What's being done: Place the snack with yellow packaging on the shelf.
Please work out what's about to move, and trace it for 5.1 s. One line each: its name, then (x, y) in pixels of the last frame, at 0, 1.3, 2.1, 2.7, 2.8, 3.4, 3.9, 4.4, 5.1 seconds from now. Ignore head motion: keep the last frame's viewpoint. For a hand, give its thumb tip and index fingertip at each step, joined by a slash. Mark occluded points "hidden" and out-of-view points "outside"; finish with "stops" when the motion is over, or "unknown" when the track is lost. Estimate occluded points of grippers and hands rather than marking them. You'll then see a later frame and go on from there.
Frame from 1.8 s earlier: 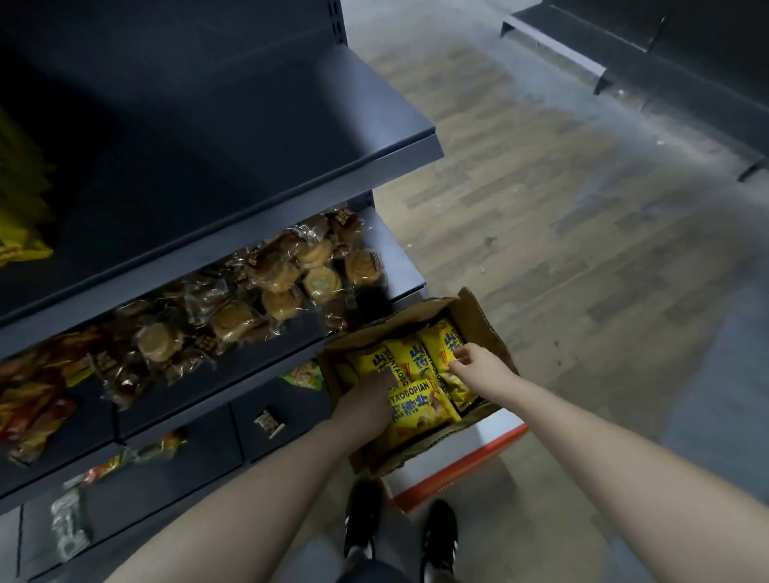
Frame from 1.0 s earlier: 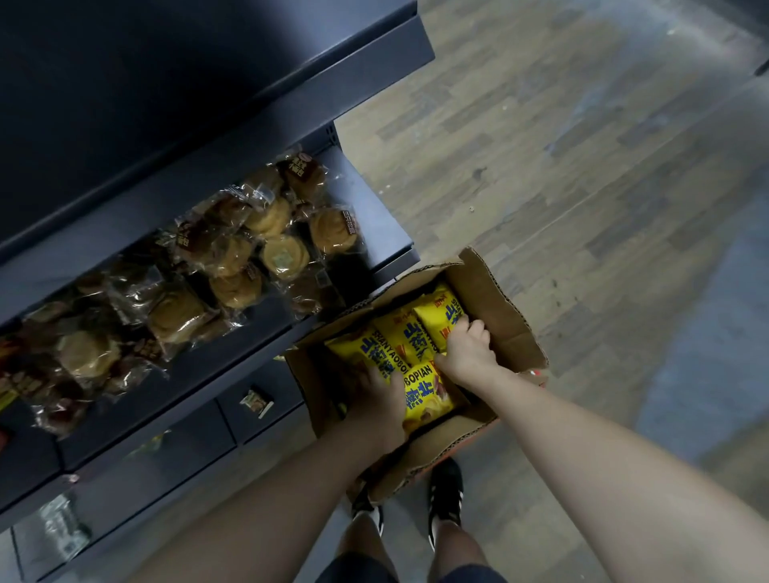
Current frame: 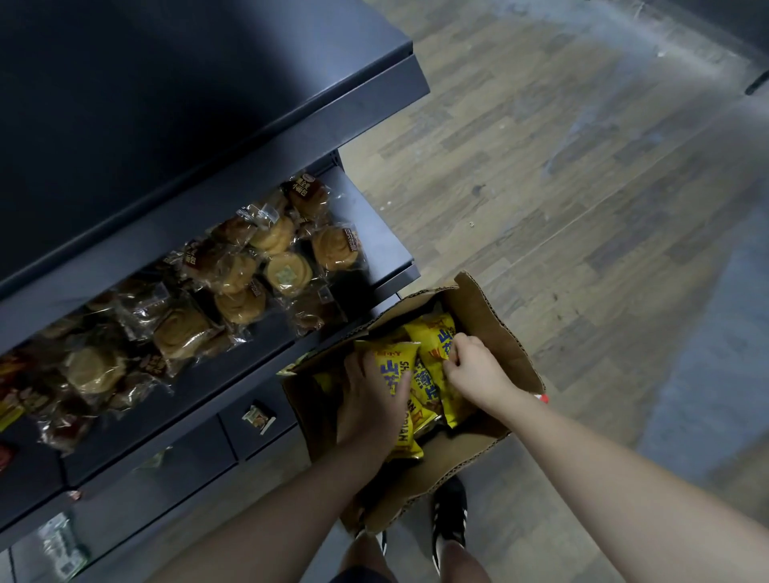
yellow snack bag: (390, 370) (417, 365) (360, 259) outside outside outside outside outside outside
yellow snack bag: (439, 361) (468, 363) (454, 245) outside outside outside outside outside outside
left hand: (406, 370)/(372, 353) (401, 304)/(444, 321) (288, 141)/(358, 99) unknown
right hand: (446, 362)/(451, 360) (457, 292)/(411, 333) (361, 172)/(332, 194) outside outside outside outside outside outside

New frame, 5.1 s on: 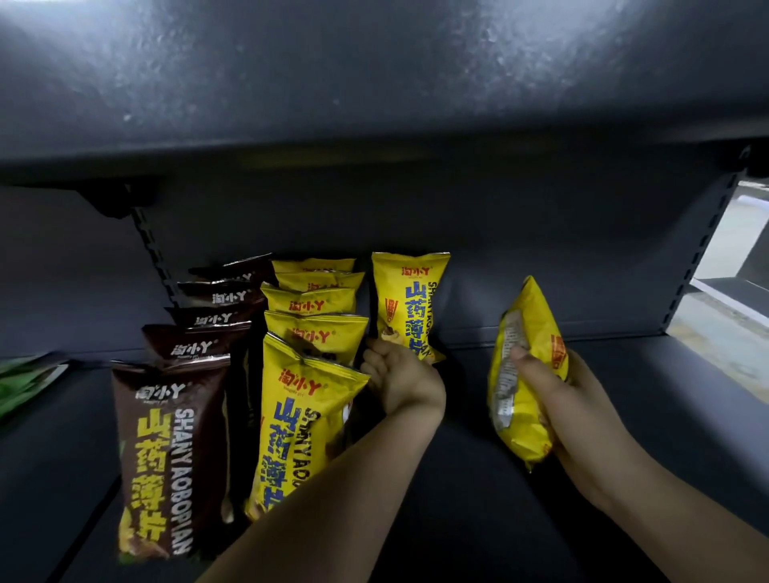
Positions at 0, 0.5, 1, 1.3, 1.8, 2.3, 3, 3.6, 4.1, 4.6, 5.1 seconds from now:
yellow snack bag: (408, 307) (414, 304) (395, 281) (415, 266) (408, 265) stops
yellow snack bag: (529, 370) (493, 347) (432, 310) (410, 312) (411, 318) (409, 318) (410, 335) (410, 335) (410, 335) (407, 325) (405, 324)
left hand: (426, 357)/(365, 341) (407, 334)/(383, 308) (442, 361)/(385, 304) (449, 356)/(377, 323) (435, 358)/(377, 308) (426, 366)/(366, 329) (370, 475)/(363, 397) (362, 465)/(260, 395) (411, 422)/(422, 358) (417, 369)/(380, 337) (408, 374)/(367, 336)
right hand: (509, 348)/(516, 341) (468, 327)/(500, 301) (397, 326)/(436, 293) (386, 331)/(431, 297) (422, 280)/(421, 283) (427, 293)/(418, 305) (364, 376)/(364, 389) (285, 408)/(337, 330) (407, 355)/(415, 329) (405, 365)/(416, 339) (402, 368)/(416, 341)

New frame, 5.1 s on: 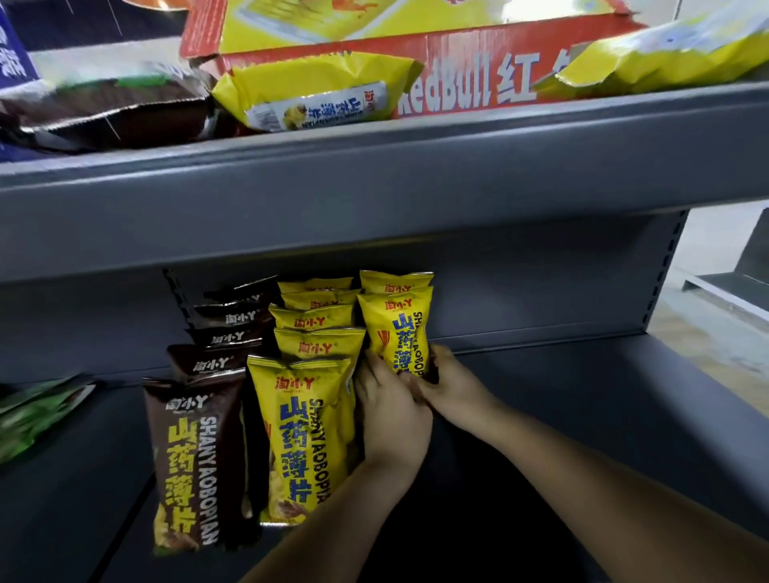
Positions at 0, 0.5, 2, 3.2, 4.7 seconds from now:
yellow snack bag: (398, 334) (394, 315) stops
left hand: (404, 380)/(366, 347) (530, 535)/(542, 466) outside outside unknown
right hand: (399, 374)/(411, 350) (575, 452)/(559, 431) outside outside outside

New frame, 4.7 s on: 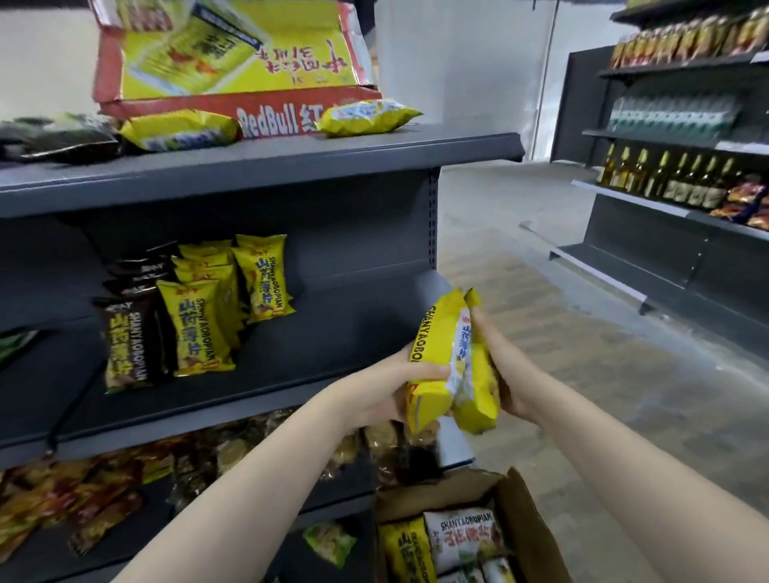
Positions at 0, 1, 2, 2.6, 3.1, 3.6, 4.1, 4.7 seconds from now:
yellow snack bag: (437, 361) (277, 293) (265, 287) (254, 281) (253, 258) stops
yellow snack bag: (476, 364) (311, 284) (288, 294) (287, 293) (258, 303) (262, 296) stops
left hand: (457, 374)/(457, 352) (285, 305)/(249, 291) (272, 304)/(238, 289) (270, 322)/(252, 284) (263, 333)/(242, 289) (279, 324)/(236, 284) (283, 327)/(241, 290) (286, 325)/(237, 300)
right hand: (467, 308)/(441, 331) (298, 269)/(302, 277) (270, 271)/(290, 271) (270, 285)/(296, 265) (249, 292)/(264, 294) (261, 286)/(277, 284) (255, 293)/(277, 287) (271, 296)/(279, 305)

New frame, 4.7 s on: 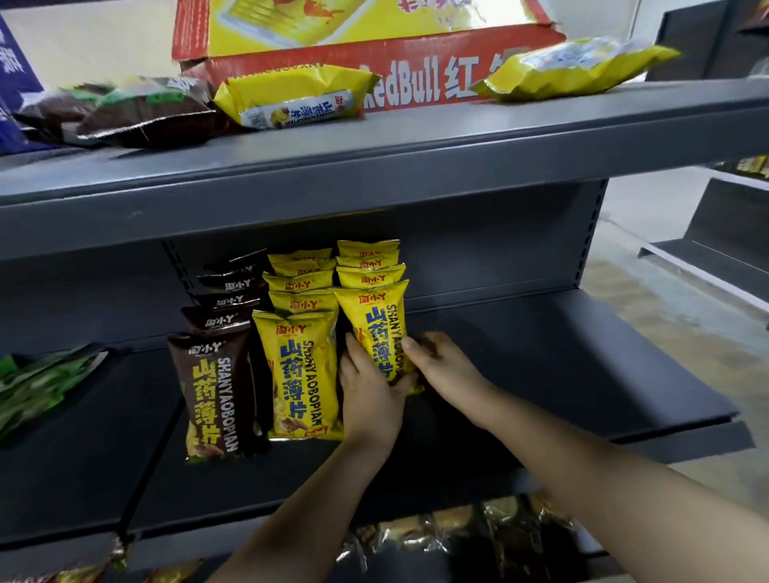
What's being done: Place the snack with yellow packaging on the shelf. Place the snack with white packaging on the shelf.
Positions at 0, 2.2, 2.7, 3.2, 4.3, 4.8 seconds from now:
yellow snack bag: hidden outside outside outside outside (633, 494)
white snack bag: hidden outside outside outside outside (760, 555)
left hand: (412, 374)/(347, 335) outside outside outside outside/(768, 574) outside/(698, 513)
right hand: (400, 337)/(402, 345) outside outside outside outside (716, 494)/(640, 487)

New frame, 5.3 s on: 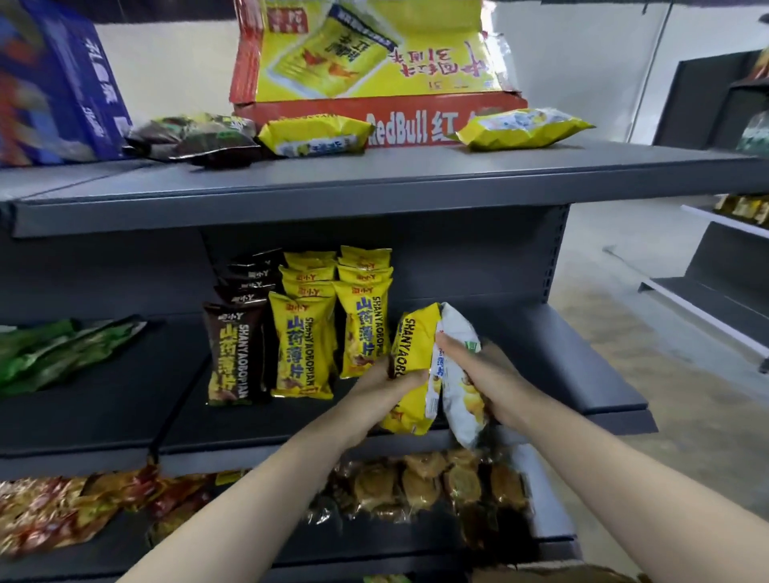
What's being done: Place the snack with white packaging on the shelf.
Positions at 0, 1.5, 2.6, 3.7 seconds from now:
yellow snack bag: (415, 367) (362, 338) (359, 347) (359, 347)
white snack bag: (461, 375) (402, 343) (439, 282) (412, 278)
left hand: (428, 368)/(427, 353) (385, 357)/(349, 306) (436, 308)/(426, 276) (425, 308)/(396, 291)
right hand: (433, 334)/(436, 339) (373, 321)/(404, 298) (430, 304)/(437, 296) (415, 303)/(416, 294)

